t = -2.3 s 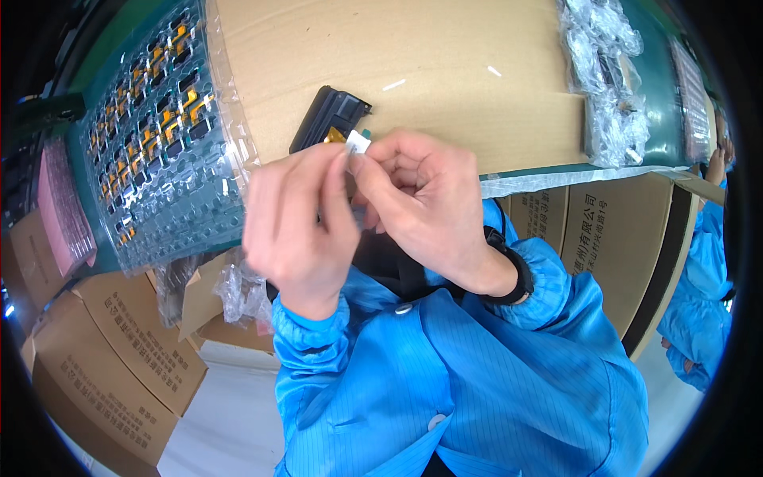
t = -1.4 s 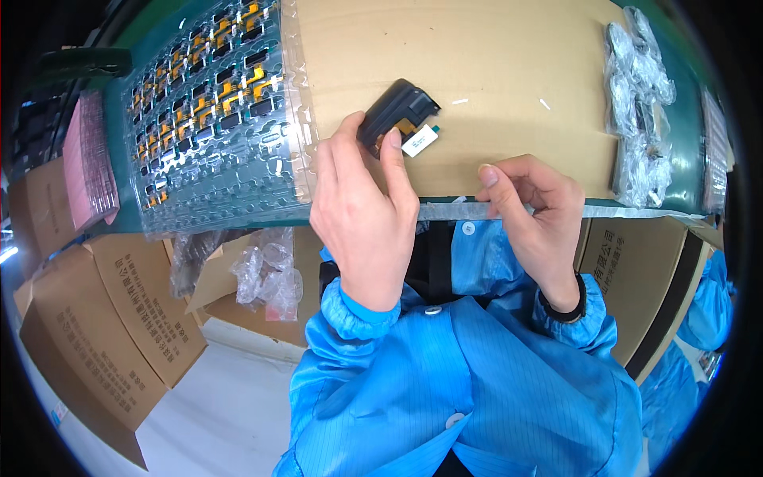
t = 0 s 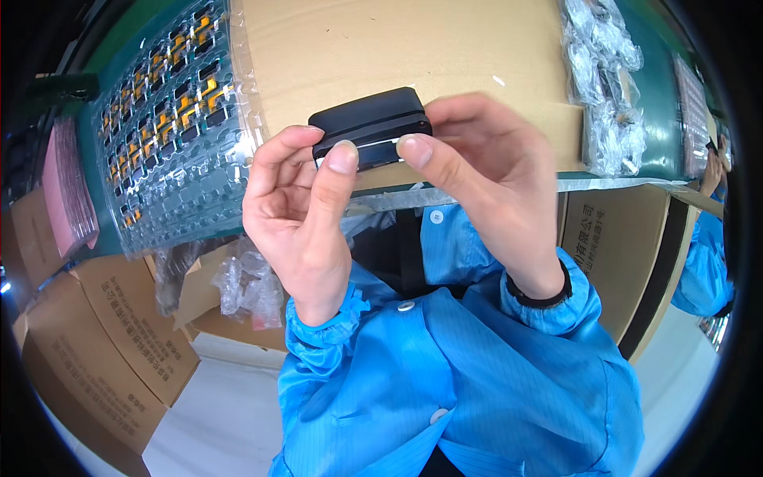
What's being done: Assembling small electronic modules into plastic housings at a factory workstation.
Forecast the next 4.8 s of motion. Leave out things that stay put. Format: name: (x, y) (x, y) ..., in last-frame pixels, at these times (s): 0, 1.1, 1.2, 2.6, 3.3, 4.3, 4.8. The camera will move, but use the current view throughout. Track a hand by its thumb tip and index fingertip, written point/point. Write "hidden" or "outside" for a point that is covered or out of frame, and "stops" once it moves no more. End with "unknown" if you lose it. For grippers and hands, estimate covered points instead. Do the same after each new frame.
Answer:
black plastic housing: (370, 118) outside outside stops
display module with orange flex cable: (372, 154) outside outside outside outside hidden hidden
black plastic housing: hidden hidden hidden hidden (326, 97) (353, 145) (373, 137)
clear plastic bag: hidden hidden hidden (602, 78) (352, 72) (210, 271) (242, 278)
left hand: (337, 156)/(310, 125) (200, 290)/(204, 300) (194, 293)/(199, 302) (120, 217)/(117, 211) (283, 58)/(285, 51) (189, 290)/(184, 285) (268, 267)/(249, 264)
right hand: (409, 145)/(413, 122) outside outside (579, 77)/(591, 65) (394, 64)/(399, 46) (373, 171)/(335, 135) (406, 154)/(369, 127)

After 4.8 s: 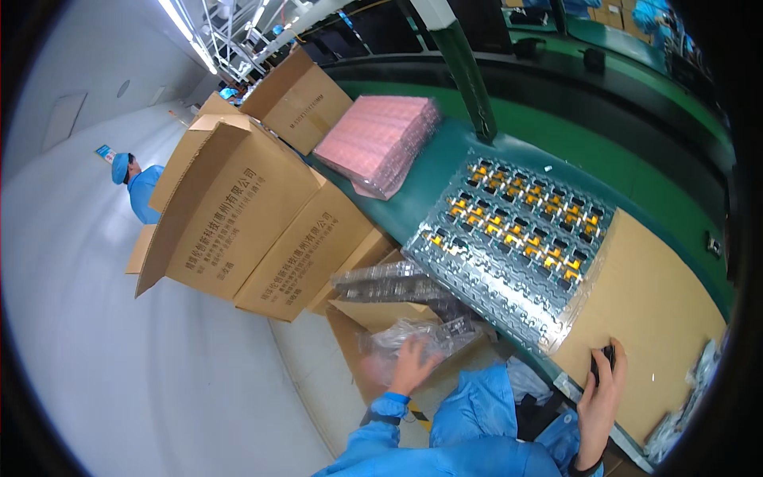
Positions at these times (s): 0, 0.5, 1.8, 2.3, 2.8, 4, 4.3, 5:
black plastic housing: (602, 363) (606, 367) (614, 366) (617, 354) stops
display module with orange flex cable: (454, 247) (454, 247) (454, 247) (438, 235) (520, 382) (555, 394) (576, 399) (621, 396)
left hand: (436, 355)/(425, 339) (441, 355)/(445, 345) (425, 270)/(426, 261) (447, 232)/(435, 228) (504, 374)/(519, 359) (519, 367)/(527, 361) (444, 315)/(439, 312) (588, 360)/(584, 347)
right hand: (598, 380)/(601, 355) (603, 378)/(604, 359) (626, 365)/(642, 329) (608, 376)/(611, 355) (545, 369)/(523, 379) (561, 377)/(552, 388) (581, 384)/(574, 387) (631, 390)/(630, 390)

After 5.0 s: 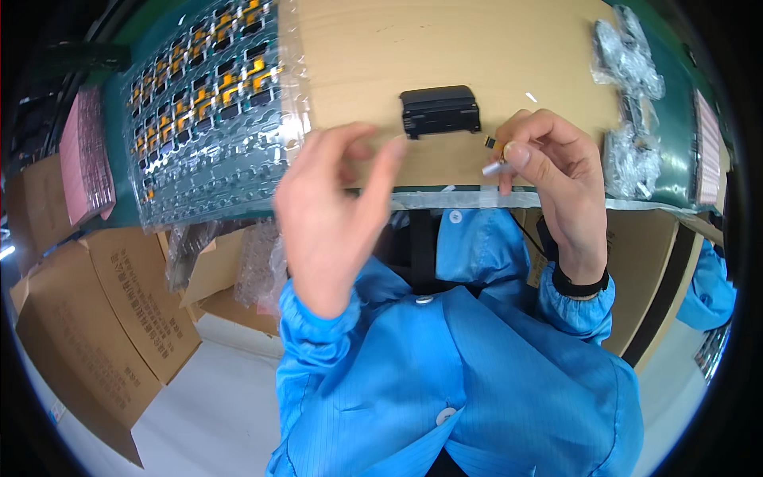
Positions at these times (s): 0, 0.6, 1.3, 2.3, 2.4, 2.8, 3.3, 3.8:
black plastic housing: (440, 111) (469, 120) (453, 118) (446, 119) (446, 119) (441, 121) (431, 127) (427, 137)
display module with orange flex cable: (497, 162) (481, 178) (449, 154) (449, 153) (447, 153) (441, 153) (435, 162) (430, 177)
left hand: (389, 151)/(369, 140) (447, 159)/(442, 122) (417, 150)/(407, 122) (405, 125)/(406, 118) (406, 126)/(407, 119) (388, 128)/(387, 121) (388, 148)/(357, 124) (392, 160)/(356, 119)
right hand: (508, 149)/(505, 148) (479, 147)/(470, 152) (476, 145)/(495, 119) (479, 116)/(463, 147) (478, 117)/(462, 149) (472, 117)/(456, 148) (463, 125)/(446, 150) (458, 136)/(433, 151)

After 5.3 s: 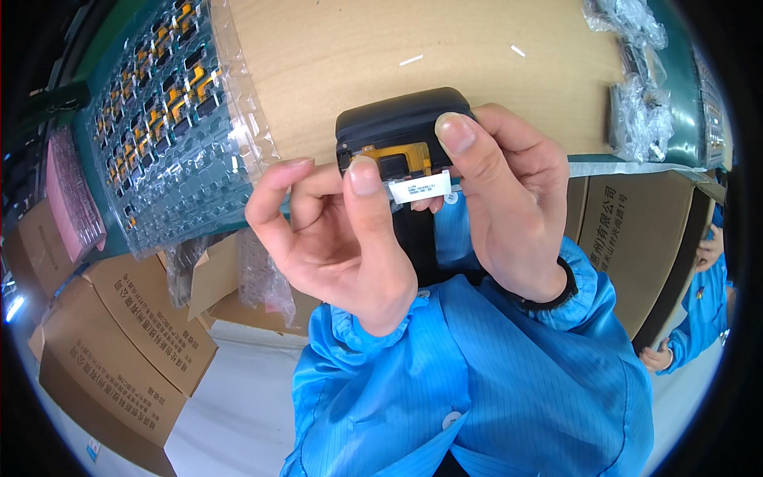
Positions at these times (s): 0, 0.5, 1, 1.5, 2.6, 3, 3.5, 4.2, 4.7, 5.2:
black plastic housing: (401, 129) (444, 103) (433, 104) (421, 102) (410, 100) (334, 127) (305, 171) (348, 161) (350, 166) (359, 158)
display module with orange flex cable: (412, 178) (451, 155) (422, 141) (415, 132) (403, 128) (335, 148) (318, 213) (367, 213) (357, 214) (364, 203)
left hand: (359, 173)/(293, 149) (404, 196)/(389, 179) (375, 167)/(365, 147) (385, 160)/(370, 151) (255, 258)/(251, 262) (241, 278)/(228, 276) (280, 203)/(276, 150) (304, 239)/(264, 169) (321, 204)/(267, 170) (320, 185)/(283, 151)
right hand: (458, 126)/(426, 143) (483, 118)/(447, 132) (436, 155)/(421, 119) (425, 150)/(438, 156) (424, 158)/(441, 125) (428, 139)/(435, 118) (401, 205)/(411, 161) (428, 203)/(419, 169) (409, 203)/(427, 119) (408, 170)/(398, 162)

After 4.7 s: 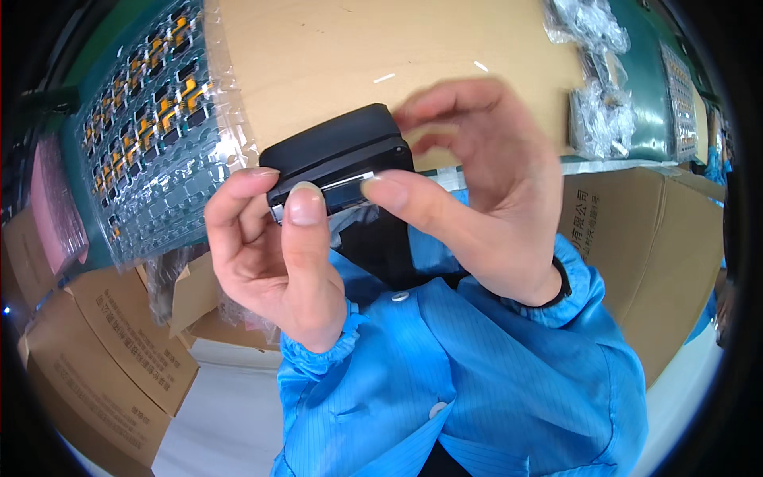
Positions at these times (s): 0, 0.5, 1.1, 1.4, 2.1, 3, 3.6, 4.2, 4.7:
black plastic housing: (336, 155) (343, 150) (349, 132) outside hidden hidden hidden hidden hidden
display module with orange flex cable: (341, 194) (346, 186) (347, 158) outside hidden hidden hidden hidden hidden
black plastic housing: hidden hidden hidden hidden hidden (323, 2) (309, 98) (285, 34) (254, 43)
clear plastic bag: hidden hidden hidden hidden (574, 5) (335, 30) (337, 70) (300, 19) (135, 82)
bagged black housing: hidden hidden hidden hidden (594, 134) (594, 134) (569, 93) (528, 44) (527, 50)
left hand: (306, 198)/(258, 169) (305, 183)/(271, 155) (346, 170)/(298, 128) (207, 293)/(220, 301) (212, 312)/(192, 305) (338, 43)/(303, 4) (262, 29)/(246, 23) outside (36, 190)/(28, 186)
right hand: (383, 197)/(398, 124) (382, 168)/(373, 162) (398, 128)/(389, 124) outside outside outside/(369, 2) (523, 120)/(536, 91) (533, 87)/(531, 67) (381, 74)/(382, 36)

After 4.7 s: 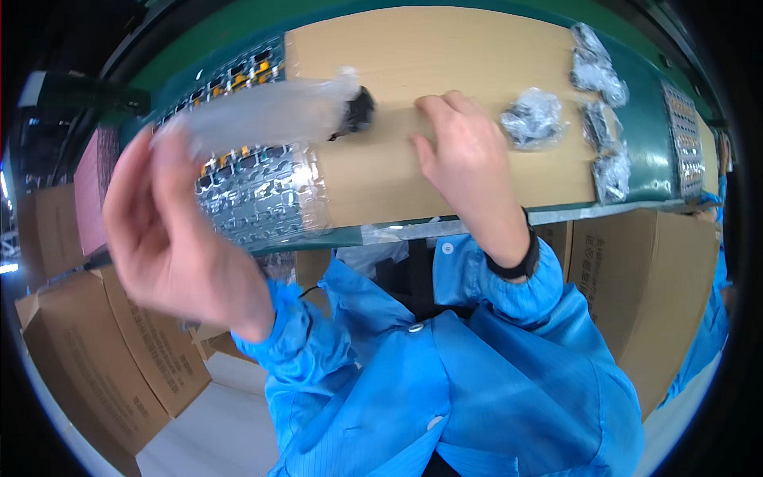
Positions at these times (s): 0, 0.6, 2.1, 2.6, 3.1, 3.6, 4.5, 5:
black plastic housing: (355, 112) (356, 129) (395, 141) (395, 141) (395, 141) (395, 141) (399, 140) (398, 135)
clear plastic bag: (268, 113) (277, 318) hidden hidden hidden hidden hidden hidden
display module with orange flex cable: (169, 227) (169, 227) (382, 227) (383, 224) (397, 256) (400, 288) (496, 183) (413, 225)
left hand: (166, 157)/(148, 151) (280, 340)/(272, 336) (353, 242)/(333, 224) (360, 216)/(362, 203) (334, 256)/(328, 243) (305, 290)/(298, 284) (403, 160)/(400, 133) (353, 157)/(337, 133)
right hand: (426, 138)/(429, 110) (392, 172)/(371, 130) (377, 202)/(357, 212) (376, 191)/(356, 192) (348, 231)/(361, 245) (332, 277)/(345, 283) (504, 170)/(490, 171) (436, 184)/(413, 186)

